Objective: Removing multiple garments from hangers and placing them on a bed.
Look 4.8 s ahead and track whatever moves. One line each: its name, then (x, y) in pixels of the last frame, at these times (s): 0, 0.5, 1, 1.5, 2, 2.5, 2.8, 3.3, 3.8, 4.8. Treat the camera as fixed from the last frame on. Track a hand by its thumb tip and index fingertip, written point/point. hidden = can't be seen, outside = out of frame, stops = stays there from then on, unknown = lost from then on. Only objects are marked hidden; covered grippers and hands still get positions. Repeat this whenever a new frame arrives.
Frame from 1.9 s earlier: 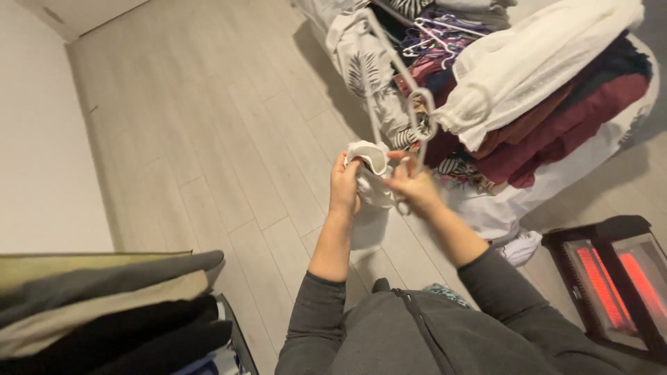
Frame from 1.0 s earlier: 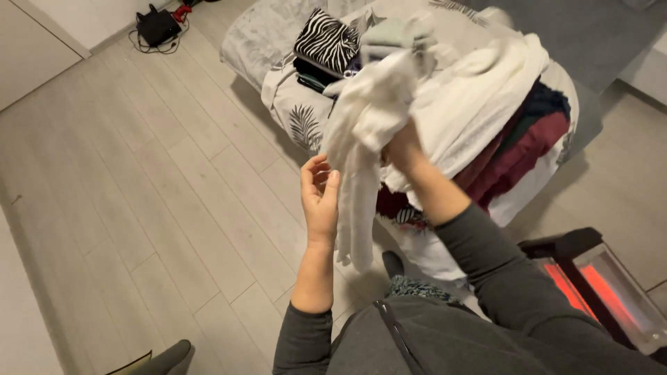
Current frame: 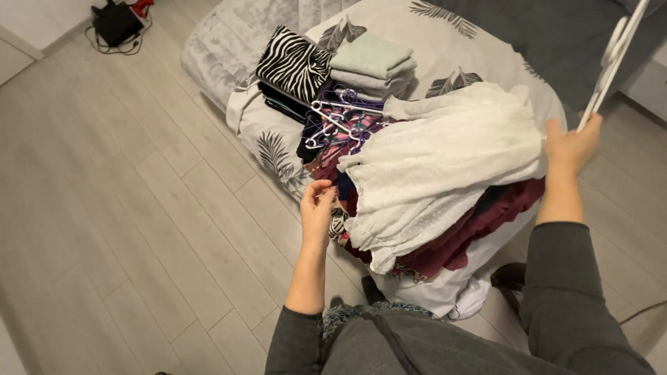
white plastic hanger: (615, 52) (373, 111) (367, 112) (348, 123) (348, 123) (348, 123) (348, 123) hidden hidden hidden
left hand: (331, 191)/(330, 183) (284, 200)/(282, 192) (238, 230)/(236, 225) (238, 227)/(234, 218) (229, 310)/(208, 298) outside outside outside outside outside
right hand: (556, 121)/(580, 116) (381, 134)/(384, 121) (381, 127)/(380, 118) (330, 147)/(320, 133) (280, 224)/(267, 214) (239, 314)/(220, 299) outside/(195, 367) outside outside outside

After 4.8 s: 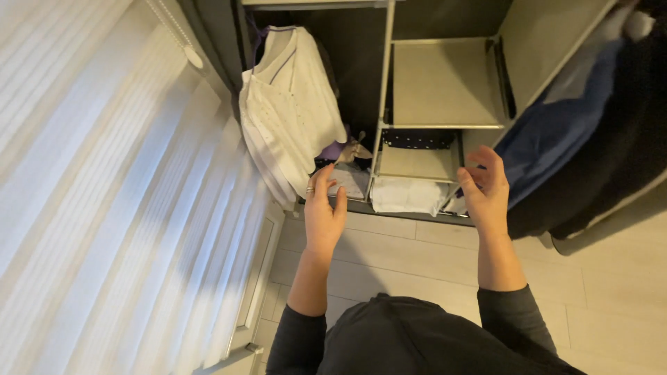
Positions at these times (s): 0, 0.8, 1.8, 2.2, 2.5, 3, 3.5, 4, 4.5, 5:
white dotted button blouse: (292, 104) (297, 92) (325, 98) (332, 108) (336, 110) (319, 112) (363, 153) (445, 229) (501, 328) outside
purple wire hanger: (261, 47) (261, 47) (300, 42) (306, 45) (311, 37) (309, 51) (357, 85) (462, 184) (578, 346) outside
left hand: (339, 188)/(332, 166) (274, 111)/(258, 97) (293, 89)/(291, 93) (305, 84)/(307, 87) (320, 85)/(322, 87) (302, 81)/(287, 90) (322, 94)/(304, 93) (414, 148)/(407, 142) (489, 227)/(496, 234) (582, 343)/(587, 355)
right hand: (463, 169)/(482, 147) (393, 132)/(398, 113) (305, 64)/(315, 50) (302, 24)/(300, 12) (294, 24)/(292, 24) (325, 48)/(326, 32) (377, 106)/(403, 91) (501, 212)/(494, 224) outside outside

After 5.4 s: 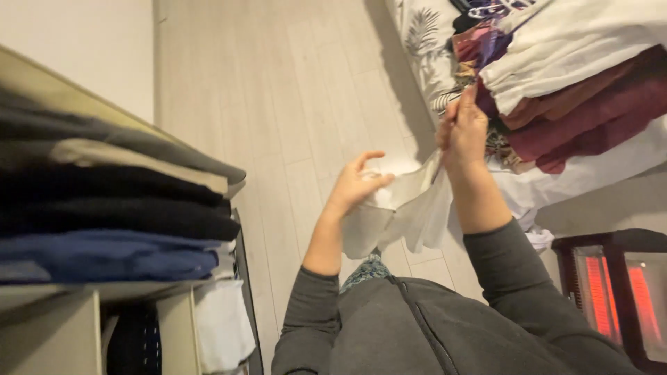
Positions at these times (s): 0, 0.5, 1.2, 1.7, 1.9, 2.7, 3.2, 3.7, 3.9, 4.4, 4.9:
white dotted button blouse: (401, 208) (395, 154) (420, 76) (550, 16) (622, 3) outside stops
purple wire hanger: (449, 85) outside (517, 22) outside outside outside outside outside outside outside outside
left hand: (392, 180)/(382, 155) (399, 107)/(391, 108) (429, 19)/(430, 26) outside outside (552, 33)/(548, 40) outside (444, 1)/(442, 1) (434, 3)/(433, 4) (428, 14)/(428, 15) (431, 3)/(431, 1)
right hand: (474, 87)/(448, 117) (472, 11)/(452, 46) (413, 80)/(423, 62) outside outside outside outside outside outside (571, 11)/(569, 11) outside

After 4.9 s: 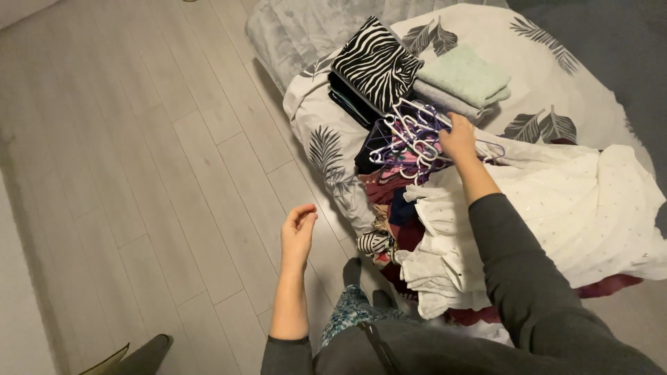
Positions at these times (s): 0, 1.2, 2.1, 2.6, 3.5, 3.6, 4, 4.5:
purple wire hanger: (443, 135) (446, 213) hidden hidden hidden hidden hidden hidden
left hand: (312, 215)/(312, 205) outside outside outside outside outside outside outside
right hand: (443, 129)/(447, 113) (320, 280)/(310, 266) outside outside outside outside outside outside

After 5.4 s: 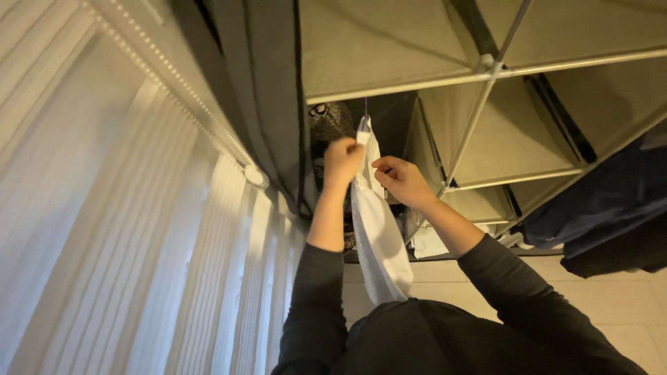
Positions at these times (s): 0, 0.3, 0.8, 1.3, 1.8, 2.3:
white sleeveless top: (375, 214) (390, 179) (453, 234) (568, 316) outside outside
purple wire hanger: (366, 120) (401, 148) (453, 181) (594, 274) outside outside
left hand: (362, 147)/(360, 148) (401, 191)/(401, 193) (437, 194)/(415, 167) (528, 244)/(529, 221) outside outside
right hand: (378, 175)/(376, 166) (396, 163)/(399, 166) (469, 210)/(463, 196) (631, 307)/(630, 309) outside outside

